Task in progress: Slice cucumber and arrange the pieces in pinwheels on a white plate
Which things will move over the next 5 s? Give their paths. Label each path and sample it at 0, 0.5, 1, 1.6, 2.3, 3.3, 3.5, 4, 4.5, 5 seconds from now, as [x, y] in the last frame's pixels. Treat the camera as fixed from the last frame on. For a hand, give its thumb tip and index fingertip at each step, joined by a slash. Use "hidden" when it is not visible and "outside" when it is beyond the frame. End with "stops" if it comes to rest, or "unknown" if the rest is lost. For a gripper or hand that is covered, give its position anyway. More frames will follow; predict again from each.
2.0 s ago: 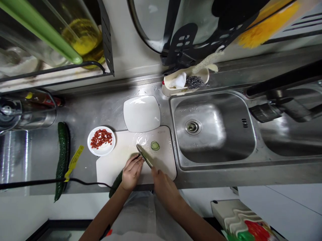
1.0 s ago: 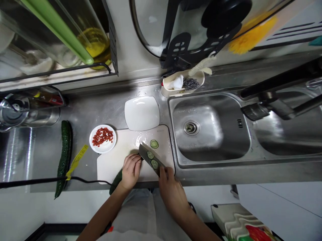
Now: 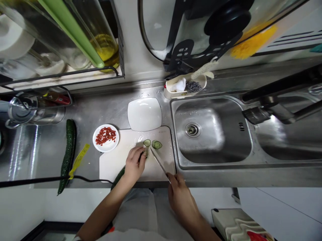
kitchen knife: [160, 164] [151, 165] [151, 167] [151, 166] [150, 164] [148, 158] [147, 155] [145, 154] [151, 165] [152, 168]
left hand: [145, 155]/[147, 150] [142, 161]/[146, 157] stops
right hand: [172, 183]/[166, 174] [167, 187]/[157, 174] [169, 190]/[158, 176] [168, 190]/[158, 177] [167, 185]/[157, 174] [161, 176]/[154, 170] [159, 174]/[153, 169] [156, 170]/[151, 166] [167, 185]/[159, 177] [168, 189]/[160, 181]

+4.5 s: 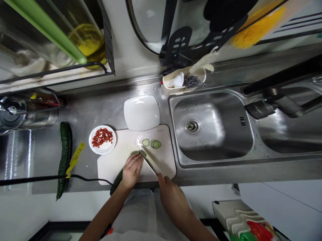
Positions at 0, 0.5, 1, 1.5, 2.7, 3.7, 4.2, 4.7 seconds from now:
kitchen knife: [150, 165] [151, 168] [151, 168] [149, 166] [145, 156] [153, 156] [159, 162] [153, 166]
left hand: [141, 162]/[145, 157] [141, 162]/[144, 158] [140, 162]/[145, 158] [140, 162]/[144, 158] [141, 162]/[145, 158] [147, 167]/[150, 162] [156, 156]/[157, 149] [142, 164]/[144, 157]
right hand: [167, 186]/[159, 177] [169, 190]/[160, 181] [168, 188]/[159, 181] [165, 184]/[157, 179] [158, 173]/[152, 171] [166, 171]/[163, 161] [168, 179]/[163, 167] [170, 188]/[161, 175]

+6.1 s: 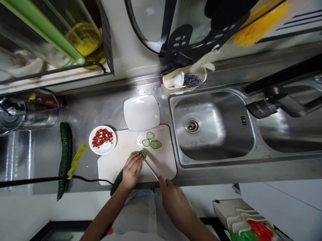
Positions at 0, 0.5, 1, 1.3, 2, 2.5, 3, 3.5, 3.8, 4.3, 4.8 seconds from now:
kitchen knife: [152, 168] [150, 165] [148, 162] [146, 157] [145, 155] [152, 168] [152, 169] [151, 168] [150, 166] [148, 161] [146, 158]
right hand: [170, 189]/[159, 180] [166, 185]/[158, 179] [162, 180]/[156, 178] [160, 177]/[154, 173] [158, 172]/[152, 168] [169, 190]/[161, 182] [170, 191]/[161, 185] [168, 188]/[160, 182] [166, 186]/[158, 181] [162, 180]/[156, 178] [160, 175]/[153, 171]

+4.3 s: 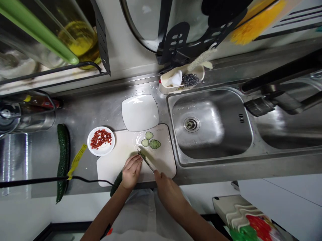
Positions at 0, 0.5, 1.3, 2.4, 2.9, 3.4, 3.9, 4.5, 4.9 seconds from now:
kitchen knife: [147, 161] [146, 158] [150, 160] [155, 166] [148, 166] [150, 166] [151, 166] [161, 166] [171, 155]
cut cucumber: [120, 178] [120, 178] [120, 180] [128, 168] [98, 180] [98, 183] stops
small round white dish of red pieces: [101, 141] [101, 141] [101, 141] [101, 141] [101, 141] [101, 141] [99, 143] [95, 144] [94, 145]
dark-rimmed cucumber slice: hidden [144, 155] [150, 151] stops
left hand: [140, 163]/[144, 158] [140, 163]/[144, 158] [141, 163]/[144, 158] [132, 172]/[132, 162] [102, 176]/[100, 167] [97, 164]/[93, 160] [94, 148]/[93, 150] [91, 150]/[91, 150] [91, 151]/[91, 150]
right hand: [162, 180]/[156, 178] [159, 175]/[153, 171] [164, 173]/[158, 167] [165, 183]/[162, 179] [160, 182]/[158, 180] [161, 182]/[158, 179] [162, 182]/[160, 182] [165, 188]/[164, 171] [168, 179]/[169, 163]

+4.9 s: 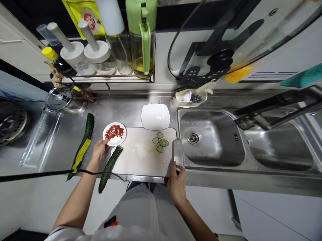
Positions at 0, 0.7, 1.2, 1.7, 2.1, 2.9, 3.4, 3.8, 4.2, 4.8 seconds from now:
kitchen knife: [177, 155] [175, 151] [174, 149] [175, 150] [175, 152] [168, 155] [151, 158] [151, 158] [150, 157] [155, 164]
pale thin cucumber slice: [155, 141] [155, 141] [155, 141] [155, 141] [156, 141] [142, 147] stops
left hand: [109, 139]/[109, 139] [99, 179]/[92, 178] [149, 157]/[150, 151] [155, 145]/[153, 139] [153, 142]/[152, 138] [138, 147]/[141, 145] stops
right hand: [173, 175]/[175, 162] [170, 169]/[172, 156] [168, 166]/[171, 155] [171, 165]/[173, 155] [171, 162]/[175, 161] [171, 168]/[170, 164] [160, 171]/[157, 165] [160, 171]/[156, 166] [161, 171]/[156, 164] [168, 182]/[162, 173]

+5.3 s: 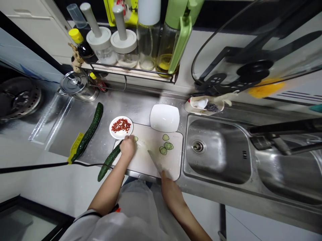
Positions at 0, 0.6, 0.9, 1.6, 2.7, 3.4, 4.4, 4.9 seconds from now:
thin round cucumber slice: [166, 137] [166, 137] [166, 137] [166, 138] [149, 147] [149, 146] [149, 146] [139, 141]
left hand: [133, 139]/[133, 138] [164, 140]/[161, 137] [164, 140]/[163, 138] [164, 140]/[164, 138] [145, 146]/[148, 143] [145, 145]/[147, 143] [145, 144]/[146, 142] [137, 141]/[137, 140]
right hand: [169, 184]/[162, 173] [169, 182]/[163, 172] [169, 182]/[162, 171] [168, 181]/[162, 171] [169, 177]/[165, 174] [168, 173]/[163, 167] [170, 177]/[164, 169] [173, 183]/[166, 174]

